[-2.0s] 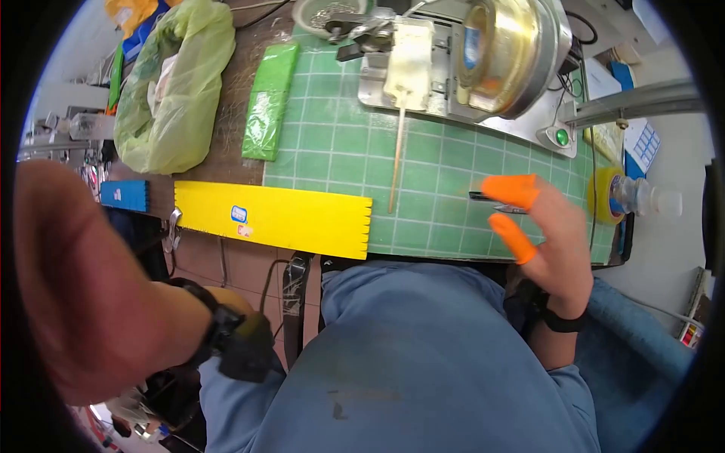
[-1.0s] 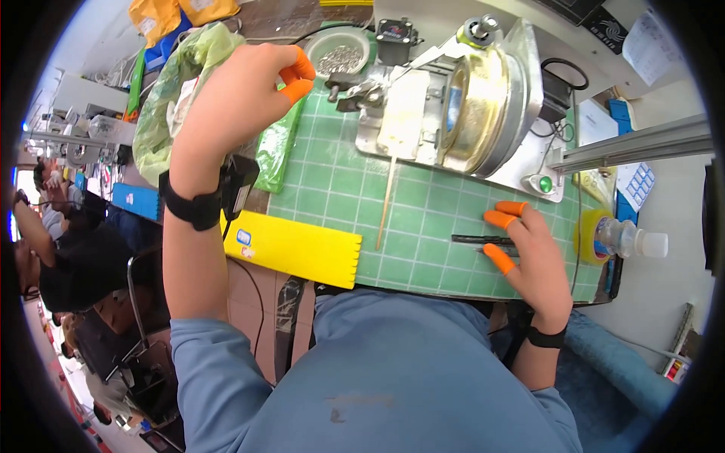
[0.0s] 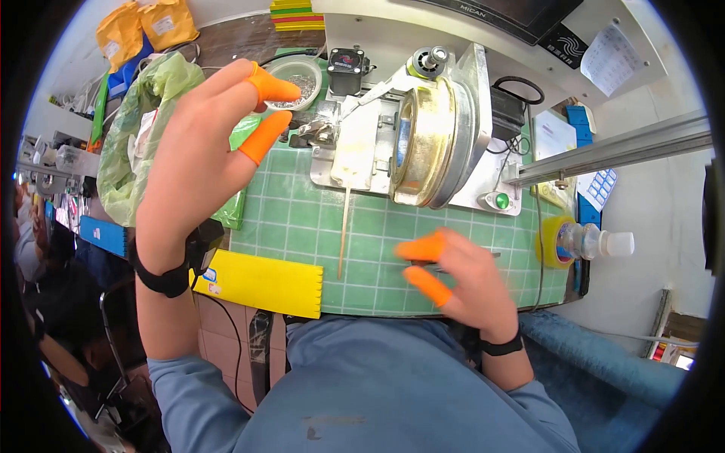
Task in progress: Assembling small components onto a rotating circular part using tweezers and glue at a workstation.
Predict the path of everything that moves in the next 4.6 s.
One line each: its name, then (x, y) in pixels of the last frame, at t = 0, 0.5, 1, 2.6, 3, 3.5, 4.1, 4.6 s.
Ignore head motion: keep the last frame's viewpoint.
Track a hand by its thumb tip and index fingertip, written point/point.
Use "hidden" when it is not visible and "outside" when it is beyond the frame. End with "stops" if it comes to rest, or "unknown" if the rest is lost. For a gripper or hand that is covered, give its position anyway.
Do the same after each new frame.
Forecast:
left hand: (275, 122)/(288, 98) (331, 83)/(368, 81) (391, 43)/(419, 41) (327, 87)/(335, 74) (328, 101)/(350, 77) (343, 264)/(351, 249) (329, 265)/(332, 255) (324, 262)/(325, 251)
right hand: (413, 278)/(407, 251) (324, 180)/(342, 137) (339, 140)/(340, 130) (353, 110)/(351, 106) (351, 114)/(350, 110) (373, 269)/(359, 249) (371, 259)/(360, 245) (352, 128)/(347, 121)

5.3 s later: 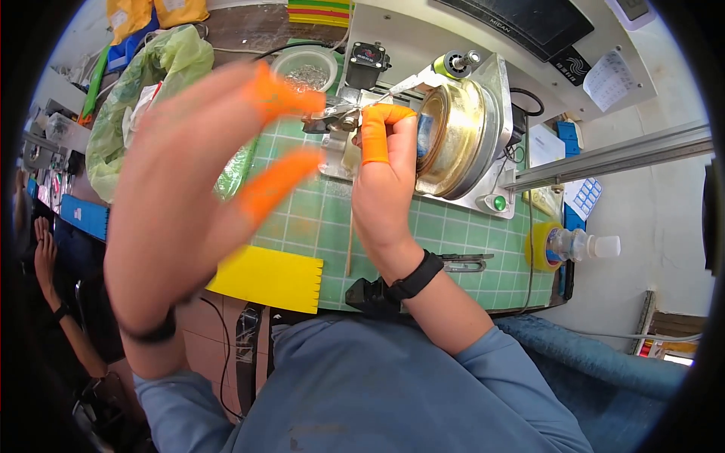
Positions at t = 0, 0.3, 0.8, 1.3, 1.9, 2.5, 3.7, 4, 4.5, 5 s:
thin wooden stick: (350, 236) (350, 236) (350, 236) (350, 236) (350, 236) (350, 236) (362, 164) (395, 205) (400, 203) (349, 228)
left hand: (283, 198)/(302, 132) (292, 135)/(310, 99) (315, 138)/(331, 115) (310, 148)/(322, 126) (279, 162)/(285, 140) (308, 197)/(314, 173) (335, 231)/(338, 224) (330, 226)/(332, 219) stops
right hand: (360, 119)/(358, 117) (356, 118)/(355, 114) (358, 116)/(359, 113) (357, 118)/(359, 115) (352, 119)/(352, 114) (352, 189)/(346, 186) (371, 231)/(369, 186) (409, 267)/(406, 213) (413, 278)/(412, 230) (407, 280)/(424, 223)

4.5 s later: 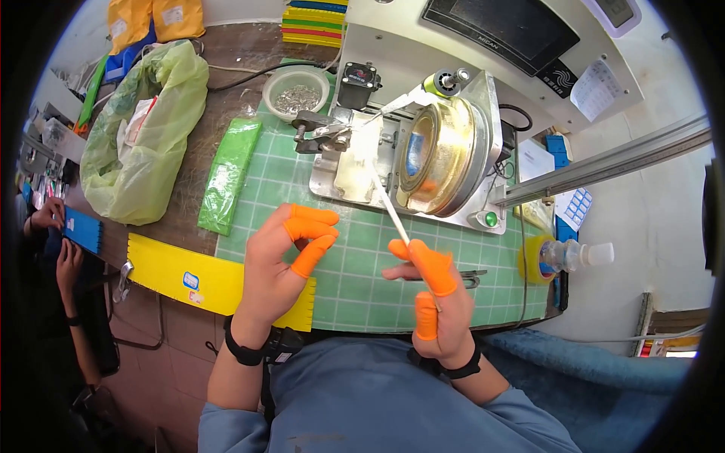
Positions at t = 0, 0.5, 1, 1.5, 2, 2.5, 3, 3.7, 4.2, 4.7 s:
thin wooden stick: (395, 219) (345, 244) stops
left hand: (327, 242)/(329, 233) (327, 239)/(328, 232) (321, 251)/(320, 246) (288, 79)/(303, 77) (301, 101)/(312, 97) (296, 107)/(309, 100) (236, 118)/(247, 104) (237, 112)/(252, 96) (251, 119)/(262, 101) (260, 116)/(272, 104)
right hand: (408, 292)/(407, 245) (402, 296)/(419, 240) (504, 260)/(508, 231) (519, 256)/(512, 246) (515, 258)/(511, 243) (516, 257)/(512, 247) (496, 259)/(492, 255) (491, 260)/(490, 262) (496, 260)/(491, 260) (507, 260)/(501, 258)

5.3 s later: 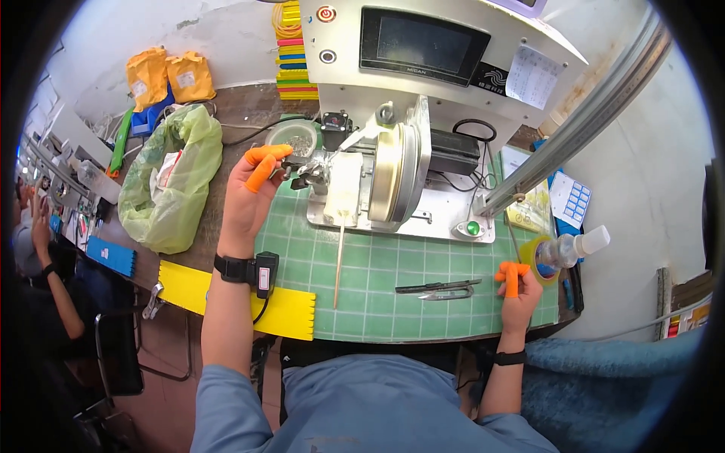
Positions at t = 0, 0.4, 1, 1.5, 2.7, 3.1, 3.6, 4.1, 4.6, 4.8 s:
small metal thread snips: (446, 294) (446, 294) (446, 294) (446, 294) (449, 314) (452, 315) (452, 312) (444, 321) (430, 324) (400, 316)
left hand: (266, 163)/(275, 154) (263, 163)/(272, 153) (260, 165)/(268, 154) (262, 163)/(270, 152) (265, 162)/(274, 152) (272, 160)/(279, 154) (292, 165)/(293, 158) (208, 174)/(208, 160) (296, 177)/(296, 167) (322, 168)/(317, 166)
right hand: (510, 267)/(503, 267) (507, 269)/(502, 267) (503, 269)/(498, 268) (502, 268)/(497, 268) (450, 328)/(452, 309) (458, 324)/(461, 311) (454, 319)/(457, 307) (441, 330)/(441, 321) (412, 340)/(408, 322) (378, 334)/(375, 326)

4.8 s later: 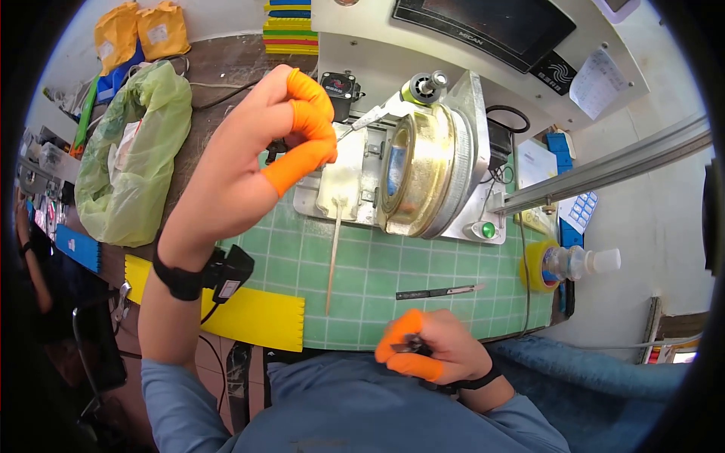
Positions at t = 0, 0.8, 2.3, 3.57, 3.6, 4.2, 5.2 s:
small metal thread snips: (413, 344) (356, 199) (468, 289) (446, 283) stops
left hand: (323, 155)/(316, 151) (315, 150)/(315, 151) (180, 125)/(187, 107) (293, 169)/(300, 138) (292, 167)/(298, 142) (282, 171)/(302, 120) (307, 158)/(302, 142)
right hand: (388, 365)/(381, 350) (374, 184)/(330, 211) (445, 290)/(440, 272) (320, 204)/(316, 164) (332, 188)/(326, 157) (320, 164)/(324, 152) (325, 160)/(329, 151)

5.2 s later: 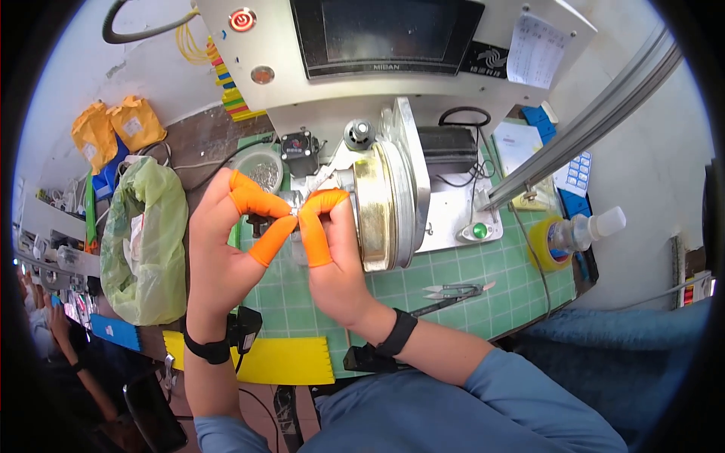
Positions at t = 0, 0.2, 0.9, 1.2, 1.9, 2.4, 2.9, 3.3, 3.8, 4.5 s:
white glue bottle with needle tip: (607, 223) (607, 223) (607, 223) (607, 223) (575, 218) (426, 166) (435, 158) (407, 211) (660, 228) (614, 226)
left hand: (285, 223)/(276, 212) (286, 227)/(279, 215) (290, 243)/(280, 238) (299, 243)/(295, 235) (311, 253)/(299, 244) (310, 255)/(297, 246) (309, 254)/(298, 246) (306, 260)/(291, 249) (274, 248)/(261, 238) (277, 252)/(262, 242)
right hand: (301, 220)/(303, 211) (303, 223)/(303, 213) (376, 315)/(353, 335) (626, 243)/(632, 225) (651, 250)/(579, 118) (453, 176)/(414, 112) (466, 174)/(439, 115) (388, 262)/(378, 198) (667, 225)/(659, 210) (597, 263)/(603, 251)

